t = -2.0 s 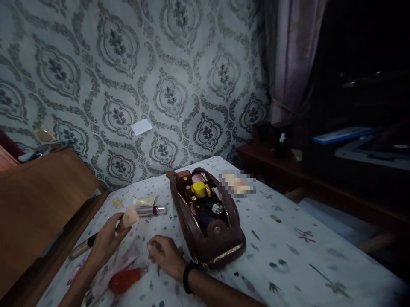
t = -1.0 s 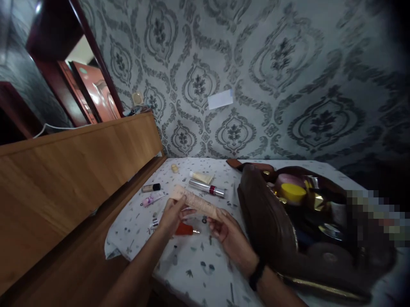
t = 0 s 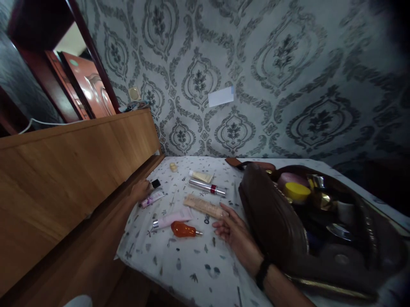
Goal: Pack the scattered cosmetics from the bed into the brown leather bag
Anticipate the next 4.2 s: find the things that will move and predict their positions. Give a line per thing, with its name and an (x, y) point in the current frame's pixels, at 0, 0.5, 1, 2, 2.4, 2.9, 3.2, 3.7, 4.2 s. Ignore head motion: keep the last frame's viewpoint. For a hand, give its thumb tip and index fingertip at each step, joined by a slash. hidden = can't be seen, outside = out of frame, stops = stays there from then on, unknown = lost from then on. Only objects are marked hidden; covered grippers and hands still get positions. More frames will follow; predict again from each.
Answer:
foundation bottle with black cap: (152, 186) (200, 211) (197, 229) (205, 226) (208, 222) (213, 224) (214, 227) (213, 228) (210, 226)
left hand: (153, 188)/(151, 188) (192, 217)/(194, 209) (199, 237)/(195, 234) (203, 234)/(206, 220) (209, 235)/(208, 209) (216, 254)/(204, 200) (217, 255)/(214, 202) (217, 251)/(212, 203) (206, 215)/(209, 207)
right hand: (220, 211)/(218, 205) (217, 213)/(210, 209) (226, 209)/(225, 217) (217, 215)/(216, 223) (214, 218)/(210, 218) (212, 220)/(204, 217) (211, 222)/(204, 217) (208, 226)/(202, 218) (206, 229)/(203, 226)

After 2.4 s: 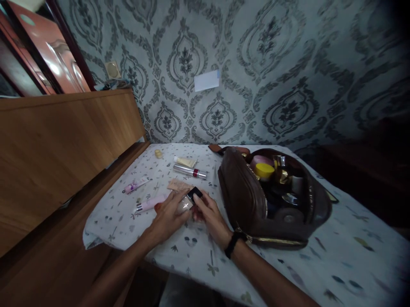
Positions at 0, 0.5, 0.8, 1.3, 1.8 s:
foundation bottle with black cap: (189, 200) (194, 201) (196, 204) (195, 204) (192, 202)
left hand: (189, 210)/(189, 188) (194, 225)/(185, 179) (196, 227)/(195, 181) (196, 224)/(192, 182) (187, 193)/(190, 186)
right hand: (194, 194)/(191, 196) (191, 197)/(185, 195) (191, 198)/(185, 195) (188, 202)/(184, 197) (186, 204)/(184, 204)

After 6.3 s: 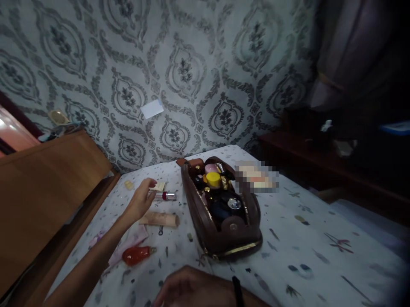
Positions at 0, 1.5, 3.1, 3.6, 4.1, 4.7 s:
beige cosmetic tube: (160, 219) (153, 223) (167, 241) (169, 244) (184, 249) (193, 280)
left hand: (154, 191)/(156, 186) (151, 224)/(156, 219) (155, 252)/(155, 229) unknown
right hand: (166, 303)/(155, 305) (155, 238)/(160, 241) (157, 255)/(167, 242) (163, 257)/(166, 224) (177, 261)/(176, 224) (198, 278)/(199, 249)

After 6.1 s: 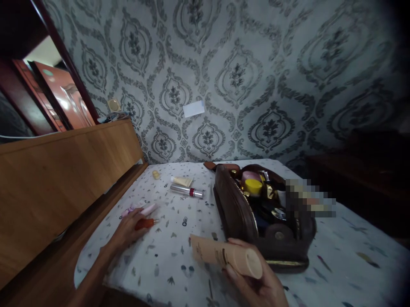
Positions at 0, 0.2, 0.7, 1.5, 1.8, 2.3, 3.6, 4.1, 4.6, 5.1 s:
beige cosmetic tube: (225, 255) (224, 257) (233, 251) (229, 212) (243, 198) (248, 159) (295, 140) (273, 148) (257, 151) (243, 156)
pink tube with silver cap: (146, 211) (144, 206) (138, 209) stops
left hand: (147, 227)/(147, 219) (145, 217)/(144, 211) (198, 253)/(199, 220) (217, 220)/(228, 244) (226, 209)/(229, 210) (228, 172)/(241, 180) (252, 184)/(251, 187) (257, 189)/(250, 191) stops
right hand: (228, 260)/(228, 244) (228, 259)/(228, 244) (249, 263)/(240, 238) (242, 215)/(240, 192) (273, 193)/(256, 184) (326, 122)/(308, 123) (338, 113)/(335, 121) (300, 126)/(300, 123) (265, 129)/(272, 131) (246, 139)/(248, 137)

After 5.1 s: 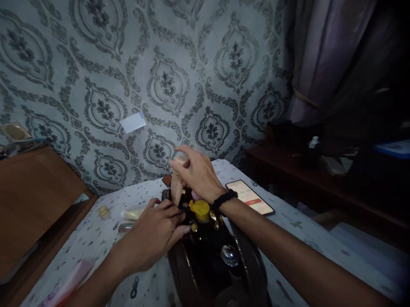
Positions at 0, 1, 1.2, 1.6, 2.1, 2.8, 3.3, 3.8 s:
beige cosmetic tube: (178, 179) (182, 197) (183, 197) (187, 196) (189, 197) (190, 195) stops
left hand: (191, 226)/(190, 222) (191, 227)/(189, 224) (190, 227)/(189, 223) (190, 227)/(187, 225) (190, 228)/(186, 229) (182, 222)/(186, 214) (145, 254)/(153, 257) (143, 271)/(148, 277)
right hand: (171, 161)/(174, 157) (177, 191)/(181, 190) (180, 191)/(183, 190) (182, 189)/(187, 195) (191, 194)/(186, 196) (192, 188)/(187, 191) (197, 187)/(190, 186) unknown

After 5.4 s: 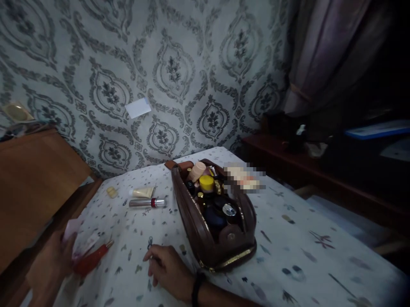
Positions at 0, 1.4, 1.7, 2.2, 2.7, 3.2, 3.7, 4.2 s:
pink tube with silver cap: (70, 232) (139, 239) (144, 238) (145, 234) (161, 260) (160, 276) stops
left hand: (65, 231)/(63, 237) (113, 224)/(119, 226) (110, 223)/(125, 223) (119, 234)/(124, 222) (129, 242)/(137, 240) (136, 242)/(144, 239) (132, 242)/(146, 233) (131, 243)/(144, 235)
right hand: (150, 266)/(141, 267) (141, 251)/(145, 241) (146, 249)/(151, 238) (150, 239)/(156, 230) (149, 235)/(147, 245) (142, 248)/(143, 266) (140, 251)/(143, 272) (141, 251)/(143, 267)

